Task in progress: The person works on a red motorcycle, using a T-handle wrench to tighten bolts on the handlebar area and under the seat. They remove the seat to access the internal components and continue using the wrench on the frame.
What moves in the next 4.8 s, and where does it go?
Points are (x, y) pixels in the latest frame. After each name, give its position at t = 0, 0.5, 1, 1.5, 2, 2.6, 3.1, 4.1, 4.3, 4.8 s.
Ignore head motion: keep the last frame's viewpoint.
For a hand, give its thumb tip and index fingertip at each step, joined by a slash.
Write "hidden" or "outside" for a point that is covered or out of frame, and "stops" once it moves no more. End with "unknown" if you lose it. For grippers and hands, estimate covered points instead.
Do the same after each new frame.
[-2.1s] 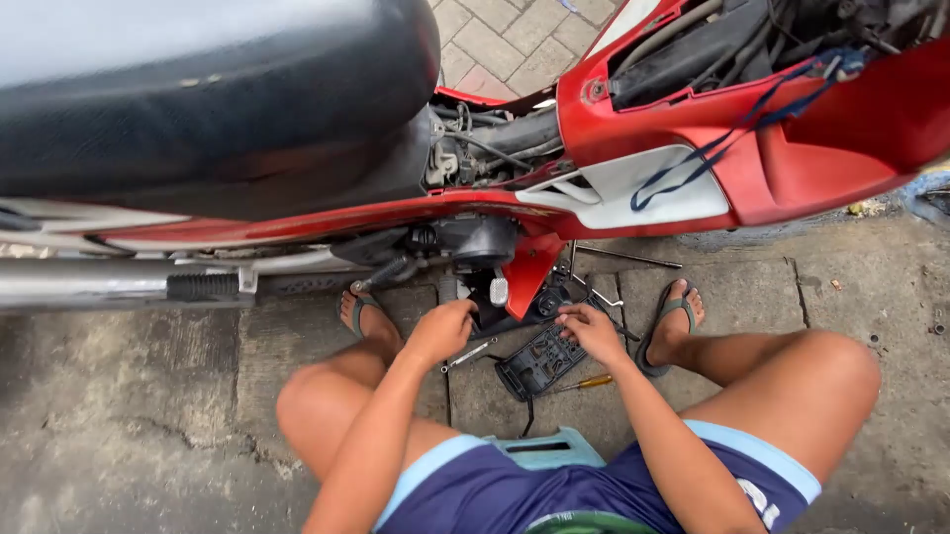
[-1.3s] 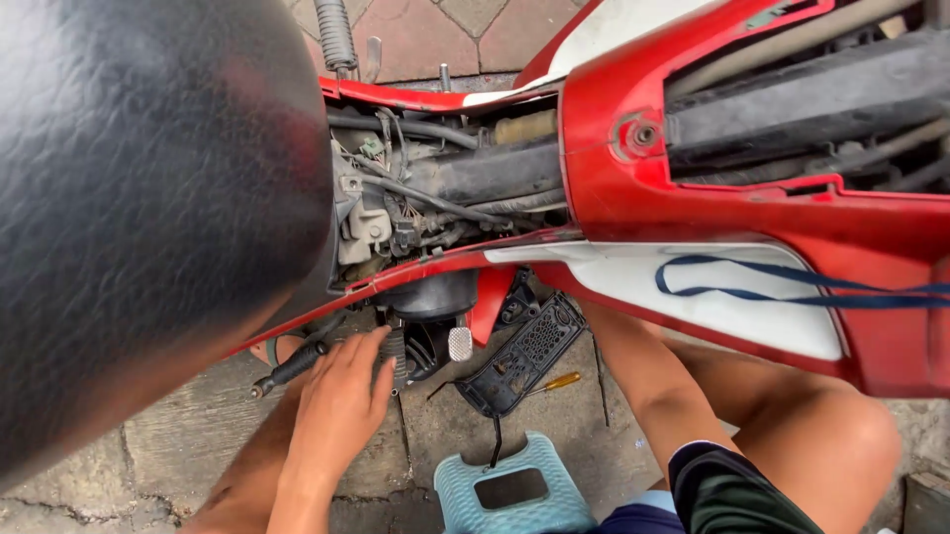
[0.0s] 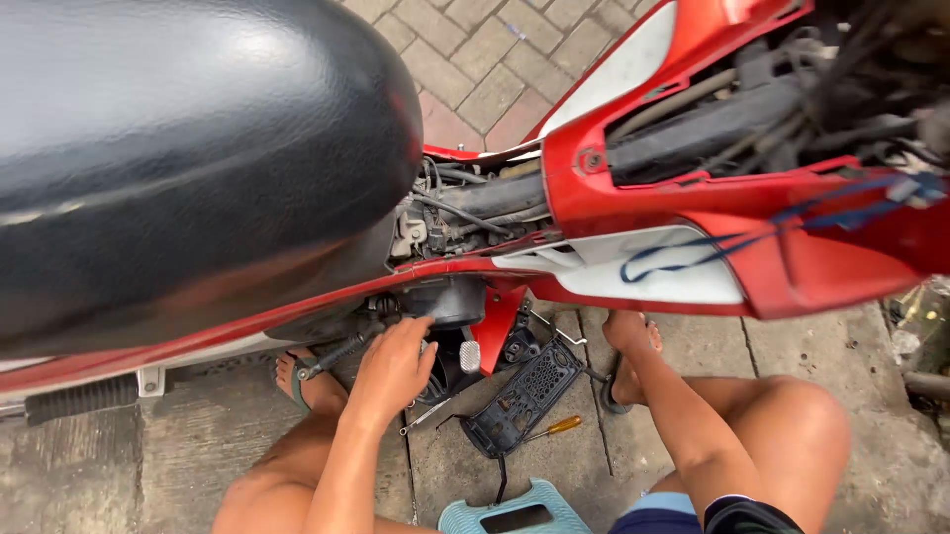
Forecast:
metal T-handle socket wrench: hidden (661, 384) (686, 490) outside outside (499, 510) (478, 509) (470, 489) (468, 492) (459, 486)
key on a blue lanyard: (891, 193) (891, 193) (891, 193) (891, 193) (891, 193) (891, 193) (883, 205) (842, 164) (737, 242) hidden
left hand: (433, 346)/(431, 322) (427, 403)/(429, 378) (496, 474)/(497, 450) (518, 461)/(531, 446) (503, 483)/(511, 481) (473, 453)/(482, 455) (448, 455)/(461, 451) (436, 441)/(446, 436) (437, 442)/(449, 436) (433, 435)/(446, 429)
right hand: (613, 321)/(612, 315) (683, 377)/(691, 370) (657, 476)/(681, 507) outside (607, 475)/(589, 464) (664, 468)/(661, 430) outside outside (863, 271)/(881, 272) unknown

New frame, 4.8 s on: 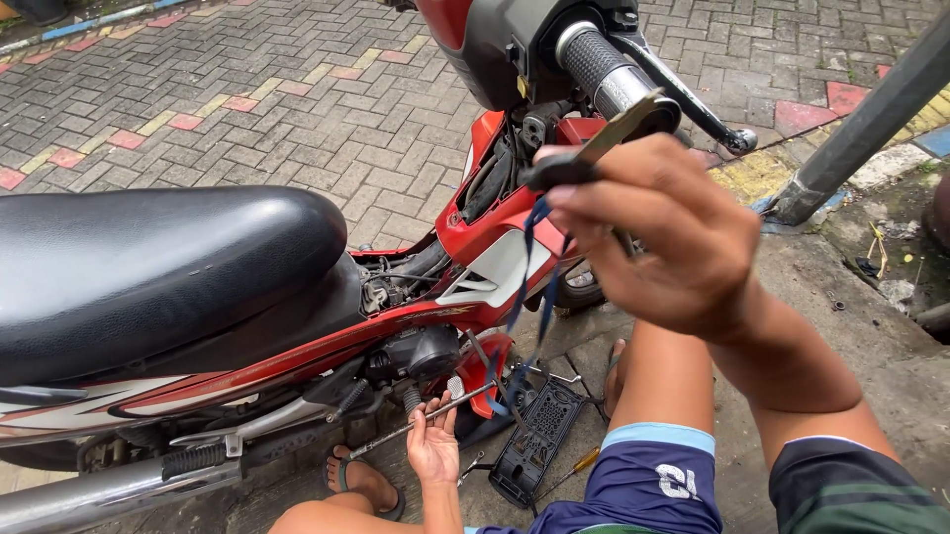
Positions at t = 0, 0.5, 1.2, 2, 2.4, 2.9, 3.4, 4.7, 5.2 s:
metal T-handle socket wrench: (426, 420) (433, 416) (433, 418) (472, 230) (491, 196) (492, 193) (464, 227) (514, 147) (504, 175)
key on a blue lanyard: (546, 200) (675, 30) (574, 97) (600, 240) (508, 115) (622, 177) (554, 207) (573, 132) (603, 181)
left hand: (417, 413)/(425, 406) (422, 410)/(429, 403) (425, 410)/(432, 405) (506, 225)/(517, 211) (518, 173)/(528, 148) (526, 177)/(544, 151) (496, 209)/(512, 194) (551, 134)/(550, 134) (539, 159)/(541, 146)
right hand: (560, 203)/(566, 196) (668, 0)/outside (575, 112)/(562, 54) (610, 240)/(640, 263) (581, 109)/(548, 83) (655, 159)/(685, 171) (578, 207)/(627, 162) (642, 38)/(623, 36) (664, 78)/(685, 66)

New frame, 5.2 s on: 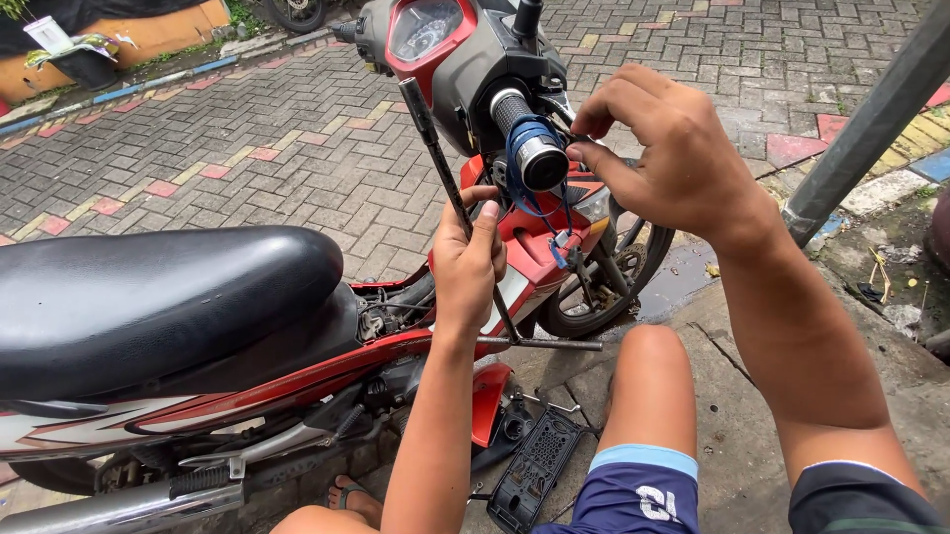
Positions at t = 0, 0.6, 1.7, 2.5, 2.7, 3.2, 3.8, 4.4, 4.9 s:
metal T-handle socket wrench: (463, 220) (468, 243) (470, 240) (486, 229) (510, 229) (495, 228) (506, 237) (496, 226) (455, 181)
key on a blue lanyard: (552, 223) (533, 201) (524, 229) (528, 220) (542, 195) (526, 213) (546, 199) (540, 204) (511, 193)
left hand: (491, 206)/(494, 195) (492, 233)/(499, 218) (498, 229)/(507, 213) (516, 229)/(533, 204) (525, 231)/(546, 205) (521, 221)/(538, 194) (533, 230)/(551, 207) (540, 226)/(540, 219) (500, 169)/(502, 175)
right hand: (573, 142)/(585, 134) (551, 224)/(546, 199) (535, 240)/(527, 227) (525, 242)/(531, 235) (537, 240)/(539, 245) (555, 208)/(547, 204) (570, 207)/(576, 199) (568, 196)/(570, 178) (554, 121)/(560, 124)

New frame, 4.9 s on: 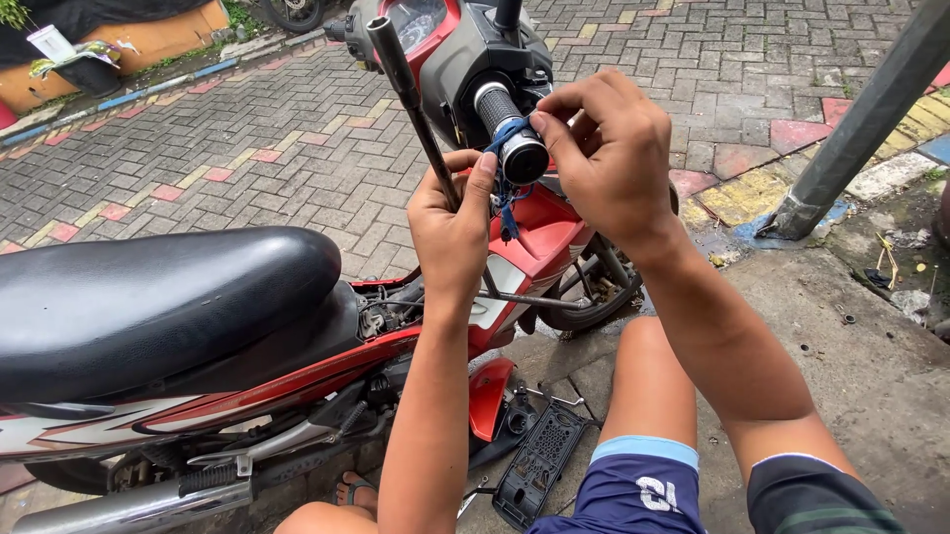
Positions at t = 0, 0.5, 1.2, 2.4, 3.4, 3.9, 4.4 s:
metal T-handle socket wrench: (442, 175) (424, 227) (427, 427) (341, 374) (242, 301) (207, 298) (185, 294)
key on a blue lanyard: (505, 185) (510, 200) (524, 205) stops
left hand: (486, 161)/(489, 167) (470, 212)/(470, 218) (425, 405)/(453, 408) (186, 351)/(245, 350) outside outside outside
right hand: (539, 111)/(545, 114) (559, 170)/(501, 129) (507, 509)/(484, 455) (419, 394)/(405, 395) (270, 287)/(251, 314) (249, 284)/(230, 312) (236, 281)/(214, 310)

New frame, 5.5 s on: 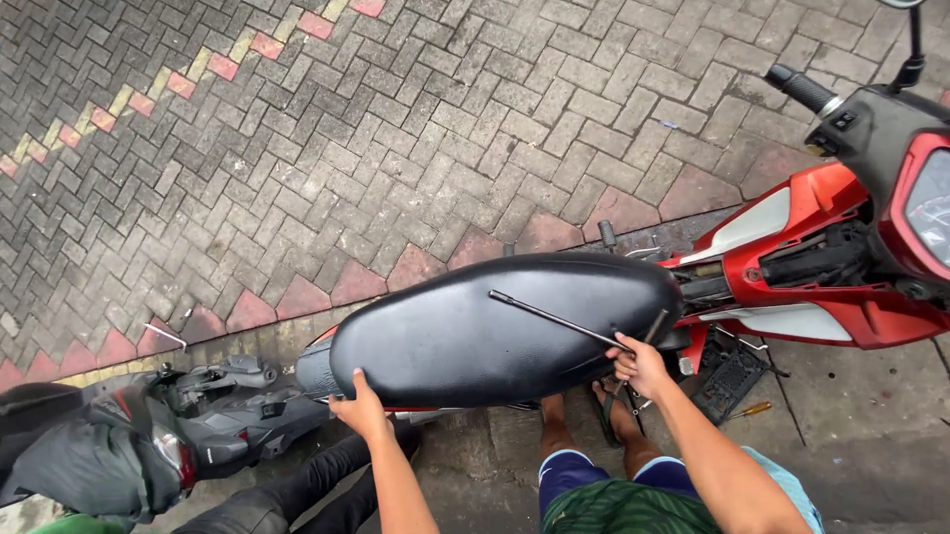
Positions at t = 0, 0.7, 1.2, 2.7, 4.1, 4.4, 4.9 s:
metal T-handle socket wrench: (572, 326) (621, 366) (629, 361) (746, 407) (839, 459) (735, 425) (665, 363)
black motorcycle seat: (502, 331) (497, 329) (492, 329) (517, 296) hidden (841, 277) (841, 277)
left hand: (355, 373)/(331, 398) (354, 364)/(338, 374) (346, 372)/(327, 381) (503, 415)/(451, 328) unknown
right hand: (616, 333)/(608, 356) (667, 396)/(669, 428) (677, 398)/(681, 429) (778, 439)/(777, 476) (840, 528)/outside (791, 488)/(781, 523) (717, 423)/(715, 457)

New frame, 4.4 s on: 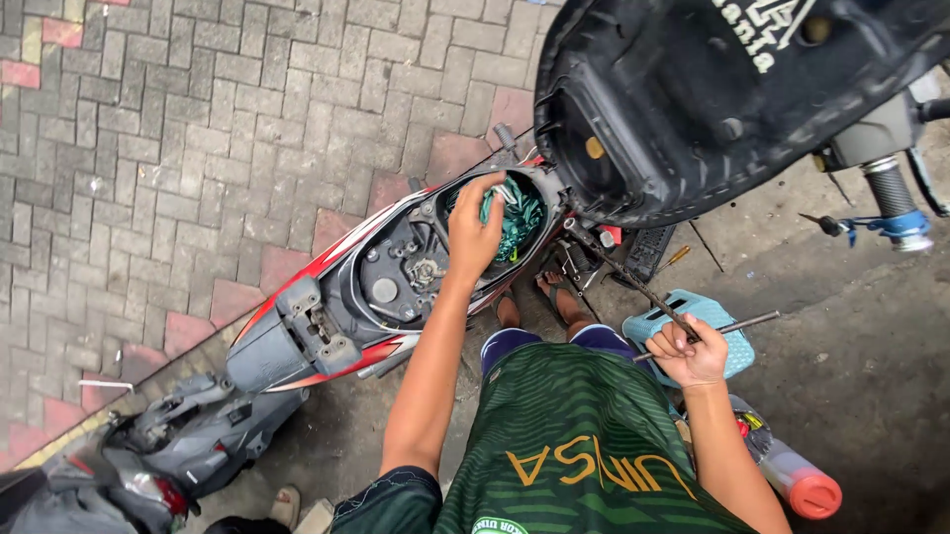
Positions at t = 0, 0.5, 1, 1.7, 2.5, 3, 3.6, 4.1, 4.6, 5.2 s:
metal T-handle socket wrench: (635, 282) (564, 248) (591, 268) (591, 277) (624, 291) (612, 324) (575, 350) (555, 340) (550, 336) (546, 340)
left hand: (503, 199)/(507, 177) (412, 305)/(411, 299) (426, 279)/(426, 274) (469, 263)/(470, 263) (471, 274)/(472, 270) (519, 335)/(519, 328) (501, 306)/(500, 296) (487, 297)/(490, 295) (487, 300)/(487, 301) (488, 301)/(490, 303)
right hand: (687, 318)/(683, 350) (618, 285)/(620, 315) (628, 323)/(626, 350) (628, 337)/(623, 363) (670, 346)/(667, 372) (666, 363)/(664, 390) (625, 370)/(620, 397) (596, 357)/(590, 380) (594, 354)/(589, 377) (593, 362)/(585, 384)

